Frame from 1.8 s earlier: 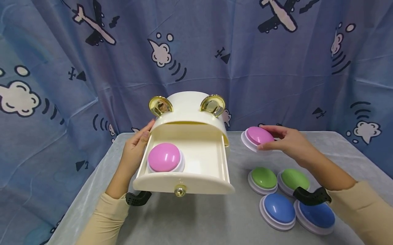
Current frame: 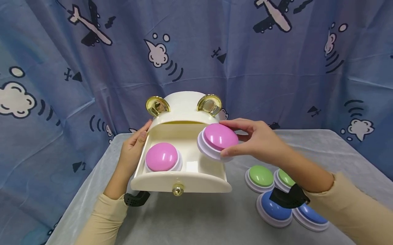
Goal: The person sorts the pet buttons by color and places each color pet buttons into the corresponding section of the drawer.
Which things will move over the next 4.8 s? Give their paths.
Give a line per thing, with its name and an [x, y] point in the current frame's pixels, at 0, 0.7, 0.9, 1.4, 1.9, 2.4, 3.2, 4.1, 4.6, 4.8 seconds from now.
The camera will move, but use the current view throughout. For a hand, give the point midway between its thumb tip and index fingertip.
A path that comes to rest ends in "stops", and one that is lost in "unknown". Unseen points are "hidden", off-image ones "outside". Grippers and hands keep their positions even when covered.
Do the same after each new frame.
pink pet button: [219, 140] [204, 148] [202, 149] [201, 152] [201, 155] stops
right hand: [226, 137] [211, 146] [209, 147] [208, 150] [207, 155] [207, 156] [208, 153] [220, 205] [189, 212] [184, 207]

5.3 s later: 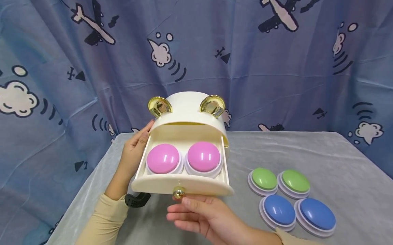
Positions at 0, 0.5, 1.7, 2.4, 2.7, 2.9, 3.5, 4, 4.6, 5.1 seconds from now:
cream arched drawer with gold knob: [183, 175] [182, 175] [183, 154] [184, 147] [184, 146] [185, 144] [185, 141] [186, 139] [186, 136] [187, 135]
right hand: [184, 200] [182, 193] [183, 165] [185, 155] [186, 152] [186, 151] [188, 146] [188, 144] [190, 141] [189, 139]

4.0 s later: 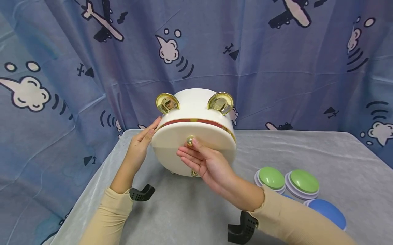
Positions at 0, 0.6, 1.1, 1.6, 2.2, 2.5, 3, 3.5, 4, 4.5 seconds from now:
cream rectangular drawer with gold knob: [175, 157] [175, 157] [175, 157] [175, 157] [175, 157] [175, 157] [192, 152] [190, 153] [190, 158] [189, 160]
right hand: [196, 141] [197, 139] [197, 137] [196, 138] [198, 167] [201, 162] [199, 156] [199, 157] [198, 163] [198, 169]

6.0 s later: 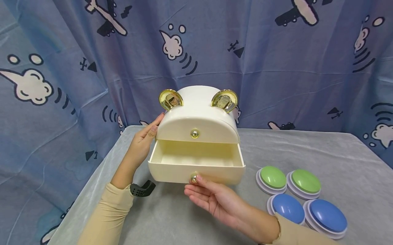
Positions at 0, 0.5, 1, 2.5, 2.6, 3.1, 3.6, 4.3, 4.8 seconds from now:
cream rectangular drawer with gold knob: [196, 165] [197, 168] [197, 168] [195, 175] [195, 175] [195, 178] [195, 180] stops
right hand: [201, 178] [201, 181] [201, 182] [197, 196] [197, 197] [199, 203] [198, 207] [213, 232] [277, 166]

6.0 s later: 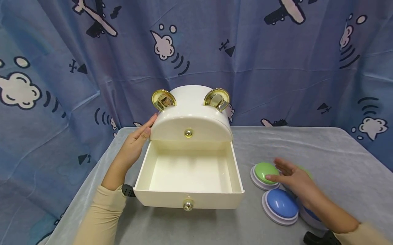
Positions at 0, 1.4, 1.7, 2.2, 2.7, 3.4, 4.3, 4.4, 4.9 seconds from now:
green pet button: [265, 174] [265, 144] [240, 135] [189, 147] [169, 166] [165, 168] [168, 173] stops
right hand: [276, 166] [268, 142] [246, 131] [194, 145] [174, 161] [170, 167] [176, 165] [180, 163] [204, 158]

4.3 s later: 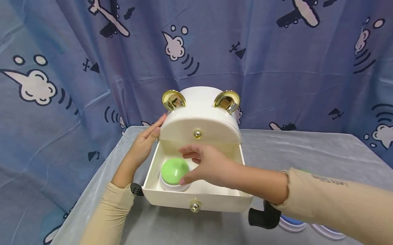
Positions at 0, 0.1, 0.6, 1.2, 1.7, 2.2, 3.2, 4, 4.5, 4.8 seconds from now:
green pet button: [313, 183] [313, 183] [313, 183] [313, 183] [313, 183] [313, 183] [313, 183] [320, 187] [318, 187] [314, 176]
right hand: [185, 165] [190, 164] [214, 160] [247, 153] [278, 155] [307, 161] [321, 174] [314, 177] [313, 178] [305, 168]

